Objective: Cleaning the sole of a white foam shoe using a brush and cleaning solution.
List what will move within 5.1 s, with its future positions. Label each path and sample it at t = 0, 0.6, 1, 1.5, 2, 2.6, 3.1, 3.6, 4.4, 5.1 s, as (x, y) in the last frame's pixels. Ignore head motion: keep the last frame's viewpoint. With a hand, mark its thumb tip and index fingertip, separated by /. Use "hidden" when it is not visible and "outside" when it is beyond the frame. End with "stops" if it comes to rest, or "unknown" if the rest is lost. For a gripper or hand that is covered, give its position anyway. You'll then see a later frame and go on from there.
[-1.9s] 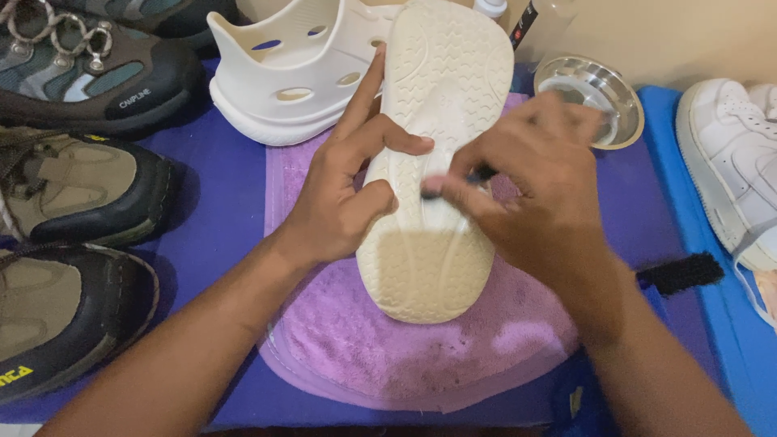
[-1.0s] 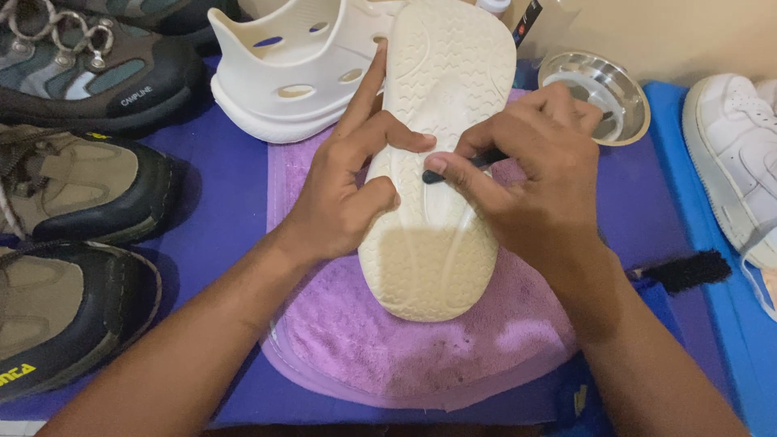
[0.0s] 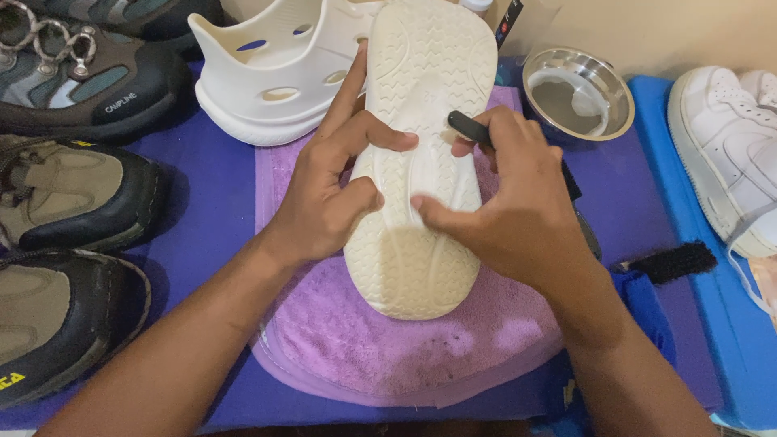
black toothbrush: (498, 144) (490, 134) (497, 149) (506, 155) (489, 135) (470, 166) (448, 177) (440, 180) (444, 261) (449, 283)
left hand: (365, 198)/(410, 149) (368, 199)/(411, 154) (369, 198)/(413, 150) (371, 200)/(400, 91) (370, 200)/(403, 121) (365, 189)/(405, 140) (365, 165)/(415, 143) (364, 160)/(414, 144) (364, 158)/(412, 149) (364, 160)/(413, 155)
right hand: (419, 205)/(466, 152) (416, 207)/(465, 131) (493, 145)/(461, 149) (466, 152)/(469, 145) (449, 119)/(447, 111) (422, 160)/(430, 156) (402, 174)/(416, 169) (387, 182)/(404, 169) (387, 274)/(394, 275) (370, 305)/(382, 304)

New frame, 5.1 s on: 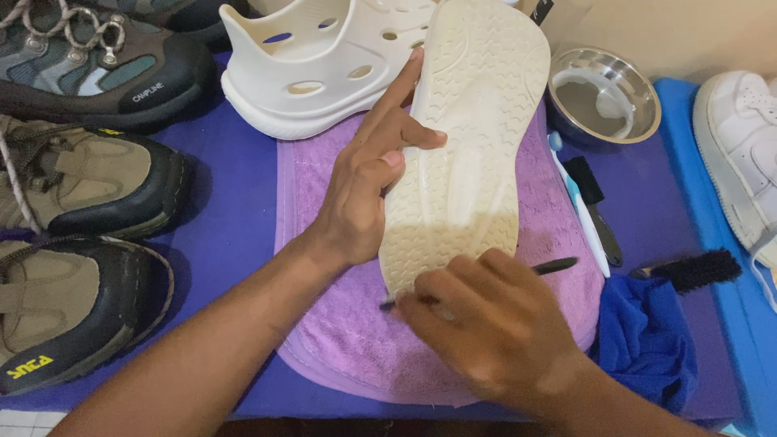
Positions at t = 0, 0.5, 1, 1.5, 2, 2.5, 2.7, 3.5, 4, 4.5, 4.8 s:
white foam clog: (467, 154) (465, 153) (465, 155) (461, 158) (459, 158) (457, 162) stops
black toothbrush: (476, 284) (493, 290) (519, 283) (543, 250) (544, 259) (527, 284) (545, 270) (624, 135) (607, 133) (606, 140) (621, 140)
left hand: (396, 158)/(443, 154) (395, 159)/(438, 154) (401, 196)/(430, 155) (396, 192)/(429, 159) (393, 198)/(424, 157) (388, 197)/(422, 158) (391, 204)/(420, 159) (389, 197)/(424, 155) stops
right hand: (395, 304)/(407, 303) (444, 321)/(428, 315) (458, 297)/(480, 311) (483, 259)/(490, 250) (489, 274)/(491, 269) (455, 315)/(466, 304) (499, 286)/(484, 293) (626, 145)/(613, 128) (627, 169)/(623, 151) (617, 169)/(620, 160) (617, 162)/(626, 157)

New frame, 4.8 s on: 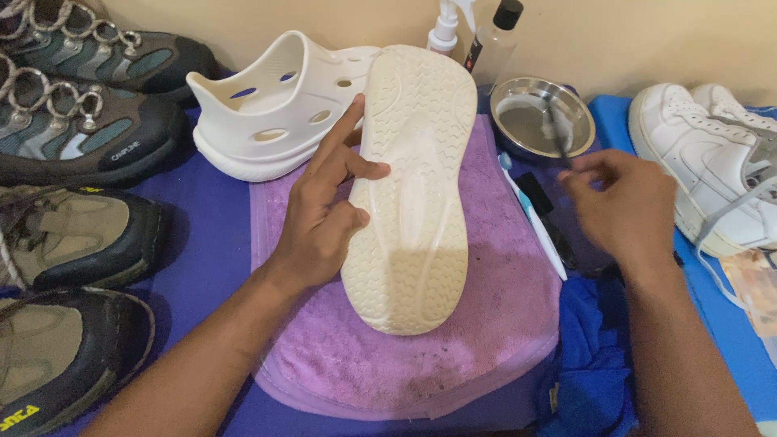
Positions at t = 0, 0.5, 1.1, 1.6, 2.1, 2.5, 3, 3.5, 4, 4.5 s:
black toothbrush: (565, 153) (558, 173) (469, 266) (469, 291) (488, 287) (526, 242) (513, 189) (520, 189) (512, 232) (509, 275)
left hand: (354, 221)/(382, 182) (357, 221)/(383, 183) (358, 217)/(384, 182) (360, 216)/(384, 183) (355, 213)/(388, 181) (357, 211)/(400, 186) (358, 217)/(400, 187) (359, 214)/(401, 188) (359, 215)/(397, 189) (354, 219)/(394, 190)
right hand: (564, 172)/(572, 167) (560, 196)/(568, 188) (498, 264)/(477, 255) (405, 320)/(477, 280) (434, 326)/(484, 282) (465, 260)/(532, 233) (455, 210)/(517, 184) (465, 208)/(516, 188) (454, 259)/(493, 238) (448, 299)/(488, 273)

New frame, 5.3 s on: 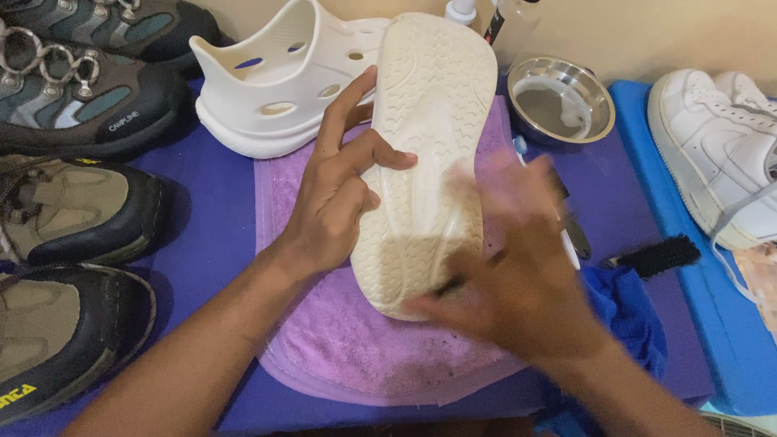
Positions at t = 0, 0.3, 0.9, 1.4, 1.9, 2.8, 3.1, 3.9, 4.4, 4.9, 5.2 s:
white foam clog: (426, 165) (427, 165) (432, 166) (428, 164) (424, 166) (422, 165) (424, 166) (432, 166) (426, 169) (397, 222) (403, 227)
black toothbrush: (467, 276) (456, 237) (437, 152) (413, 173) (418, 159) (471, 160) (445, 207) (470, 204) (504, 154) (500, 173) (519, 152)
left hand: (366, 202)/(407, 174) (360, 181)/(415, 172) (347, 178)/(411, 157) (315, 162)/(383, 152) (315, 154)/(367, 121) (364, 196)/(383, 115) (371, 200)/(413, 141) (376, 190)/(423, 151) (376, 157)/(401, 115) (367, 160)/(367, 66) (390, 173)/(378, 74)
right hand: (406, 309)/(459, 267) (403, 276)/(449, 238) (376, 181)/(428, 153) (354, 222)/(397, 182) (351, 193)/(404, 169) (406, 183)/(454, 169) (385, 246)/(431, 226) (414, 248)/(457, 213) (450, 153)/(483, 162) (440, 181)/(481, 177) (461, 150)/(503, 154)

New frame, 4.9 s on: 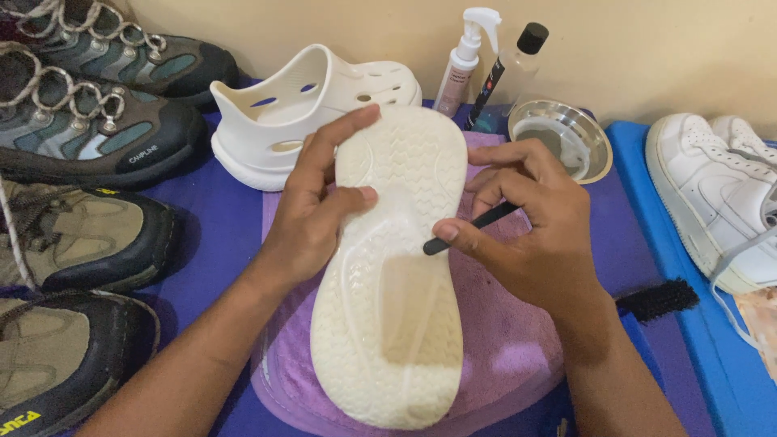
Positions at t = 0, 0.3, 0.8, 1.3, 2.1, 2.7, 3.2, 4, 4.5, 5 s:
white foam clog: (395, 257) (400, 263) (405, 265) (399, 271) (404, 264) (404, 266) (405, 265) (404, 271) stops
black toothbrush: (493, 215) (512, 196) (494, 209) (506, 202) (486, 191) (478, 169) (500, 183) (483, 112) (473, 113) (430, 132)
left hand: (368, 198)/(371, 112) (389, 211)/(380, 120) (396, 217)/(394, 130) (379, 190)/(390, 106) (399, 222)/(379, 102) (397, 228)/(385, 113) (396, 230)/(387, 114) stops
right hand: (437, 221)/(475, 218) (457, 192)/(497, 196) (429, 216)/(480, 216) (446, 203)/(492, 208) (422, 205)/(476, 193) (419, 191)/(462, 183) (435, 224)/(482, 204) (423, 125)/(464, 120) (414, 115)/(450, 124) (367, 139)/(406, 143)

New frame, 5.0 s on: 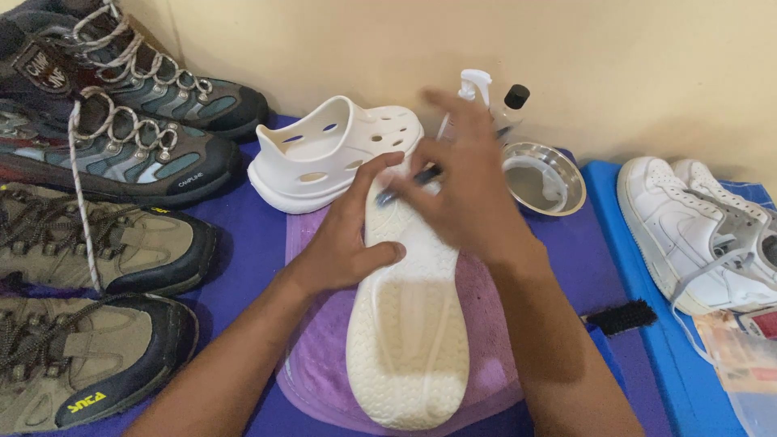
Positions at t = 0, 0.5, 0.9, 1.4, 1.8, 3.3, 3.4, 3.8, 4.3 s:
black toothbrush: (433, 172) (427, 187) (419, 205) (421, 204) (442, 165) (421, 172) (452, 155) (474, 224) (477, 284)
left hand: (400, 251)/(397, 157) (397, 251)/(398, 157) (394, 245)/(399, 159) (397, 252)/(400, 160) (403, 253)/(395, 160) (403, 249)/(346, 133) (404, 250)/(348, 133) (400, 255)/(383, 141) (401, 253)/(402, 161)
right hand: (383, 176)/(413, 180) (384, 184)/(408, 195) (370, 209)/(401, 213) (378, 202)/(408, 206) (390, 168)/(424, 175) (368, 178)/(407, 190) (397, 156)/(432, 174) (422, 212)/(456, 230) (426, 269)/(459, 290)

